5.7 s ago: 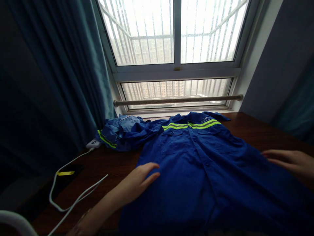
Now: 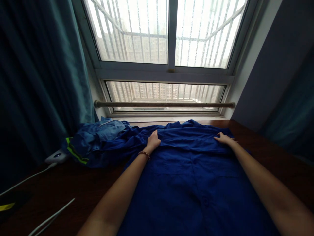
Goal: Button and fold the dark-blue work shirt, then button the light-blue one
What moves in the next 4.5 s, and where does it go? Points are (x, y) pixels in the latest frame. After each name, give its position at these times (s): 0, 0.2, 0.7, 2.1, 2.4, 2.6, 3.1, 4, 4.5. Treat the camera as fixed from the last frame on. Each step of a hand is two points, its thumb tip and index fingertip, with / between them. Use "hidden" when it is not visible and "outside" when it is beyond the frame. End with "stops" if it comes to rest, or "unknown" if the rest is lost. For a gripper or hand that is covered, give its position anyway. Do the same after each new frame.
left hand: (158, 140)/(159, 129) (159, 140)/(161, 131) (144, 143)/(143, 136) (164, 139)/(163, 134) (157, 139)/(157, 136) (155, 138)/(153, 134) (152, 138)/(152, 135) (150, 119)/(149, 120) (159, 123)/(155, 120)
right hand: (213, 135)/(219, 134) (201, 135)/(207, 133) (195, 140)/(198, 135) (230, 137)/(225, 134) unknown

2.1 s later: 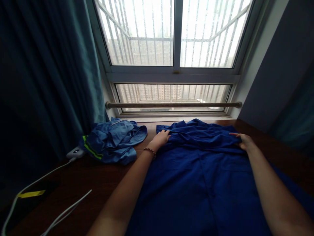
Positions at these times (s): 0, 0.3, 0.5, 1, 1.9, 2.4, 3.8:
dark-blue work shirt: (201, 170) (201, 170) (201, 171) (202, 171) (199, 167) (199, 168) (192, 154)
left hand: (170, 137)/(169, 133) (164, 137)/(164, 134) (161, 137)/(160, 133) (159, 136)/(159, 134) (157, 119)/(156, 119) (165, 123)/(161, 120) (159, 113)/(157, 111)

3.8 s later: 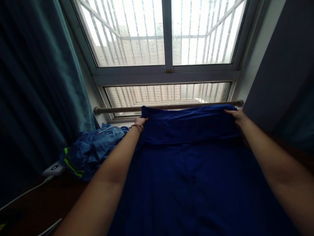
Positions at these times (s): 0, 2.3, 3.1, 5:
dark-blue work shirt: (189, 164) outside (223, 232) (268, 156)
left hand: (151, 118)/(148, 116) outside (145, 178)/(158, 170) (146, 175)/(148, 165)
right hand: (224, 110)/(225, 111) outside/(279, 230) outside (236, 158)/(242, 154)

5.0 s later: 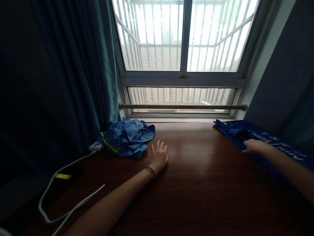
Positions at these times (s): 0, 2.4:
dark-blue work shirt: (262, 146) (270, 152)

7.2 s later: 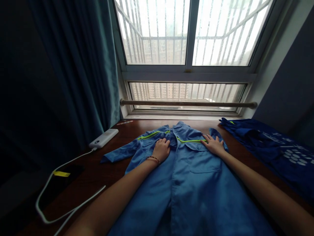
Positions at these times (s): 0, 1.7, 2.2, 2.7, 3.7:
left hand: (170, 147)/(169, 145) outside (175, 139)/(176, 141) (176, 143)/(174, 141) (176, 140)/(173, 139)
right hand: (203, 141)/(204, 135) (188, 130)/(188, 132) (183, 133)/(185, 131) (181, 133)/(181, 130) (177, 138)/(174, 137)

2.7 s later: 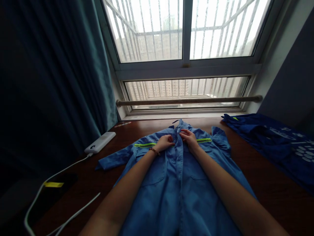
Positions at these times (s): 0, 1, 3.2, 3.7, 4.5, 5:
light-blue work shirt: (179, 177) (179, 183) (179, 184) (180, 183) stops
right hand: (179, 134)/(180, 130) (175, 139)/(172, 139) (176, 137)/(181, 137) (176, 159)/(173, 153) (179, 169)/(177, 165) (180, 163)/(176, 165)

